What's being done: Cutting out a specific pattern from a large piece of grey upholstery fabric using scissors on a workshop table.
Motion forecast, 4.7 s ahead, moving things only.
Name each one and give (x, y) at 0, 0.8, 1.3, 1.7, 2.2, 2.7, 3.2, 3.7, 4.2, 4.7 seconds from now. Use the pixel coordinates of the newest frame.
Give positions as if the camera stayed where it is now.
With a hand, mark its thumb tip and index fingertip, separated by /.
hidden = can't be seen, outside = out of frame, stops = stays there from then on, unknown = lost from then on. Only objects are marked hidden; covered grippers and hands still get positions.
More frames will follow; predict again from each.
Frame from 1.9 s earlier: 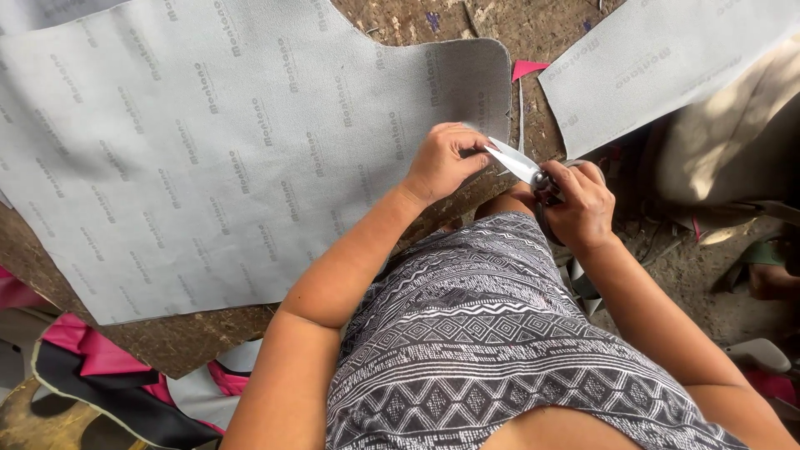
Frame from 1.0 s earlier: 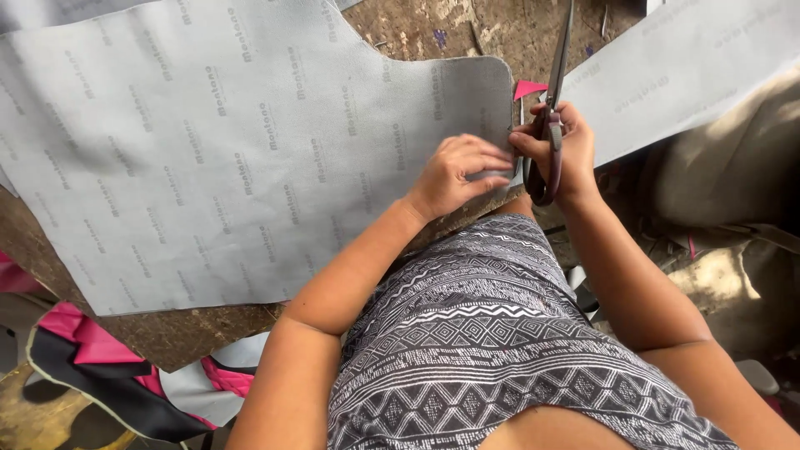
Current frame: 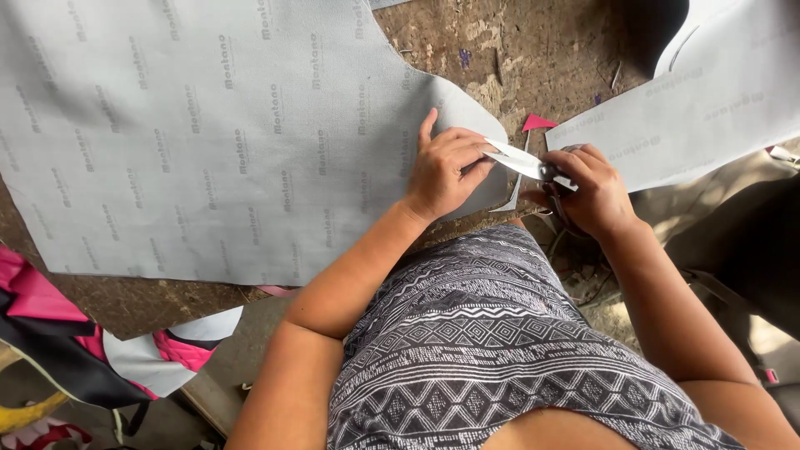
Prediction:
large metal scissors with dark handles: (545, 172) (641, 105) (629, 98) (658, 133) (677, 164) (658, 166) (554, 228) (414, 251) (411, 254) (403, 260)
large grey-backed black upholstery pattern piece: (231, 131) (317, 163) (317, 163) (317, 163) (324, 168) (326, 168) (268, 172) (231, 181) stops
left hand: (494, 156)/(494, 156) (494, 341)/(524, 327) (321, 316)/(315, 309) (344, 280)/(350, 278) (344, 278)/(350, 278) (369, 259)/(364, 253) (359, 258)/(363, 255) (345, 275)/(347, 278) (354, 280)/(357, 278) (368, 263)/(367, 252)
right hand: (535, 179)/(539, 156) (604, 117)/(638, 100) (614, 93)/(618, 87) (637, 154)/(660, 129) (660, 183)/(676, 161) (642, 183)/(660, 158) (522, 240)/(539, 229) (381, 254)/(408, 243) (377, 258)/(407, 245) (368, 260)/(400, 248)

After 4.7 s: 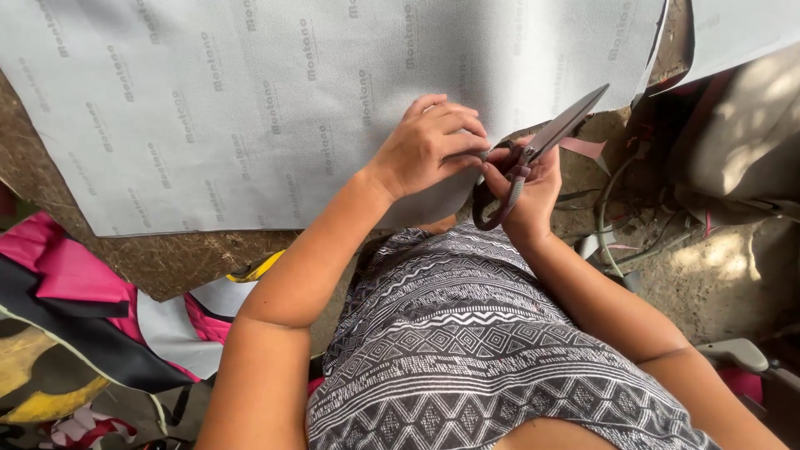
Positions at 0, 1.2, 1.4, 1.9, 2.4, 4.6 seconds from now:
large metal scissors with dark handles: (525, 157) (529, 162) (530, 163) (707, 71) outside hidden
large grey-backed black upholstery pattern piece: (300, 94) (285, 91) (284, 90) (289, 85) (283, 60) outside
left hand: (486, 160)/(485, 146) (468, 140)/(461, 137) (469, 139)/(464, 138) (437, 215)/(446, 173) (420, 206)/(426, 181) outside
right hand: (478, 163)/(517, 144) (524, 171)/(521, 142) (526, 173)/(524, 152) (667, 76)/(717, 46) outside outside

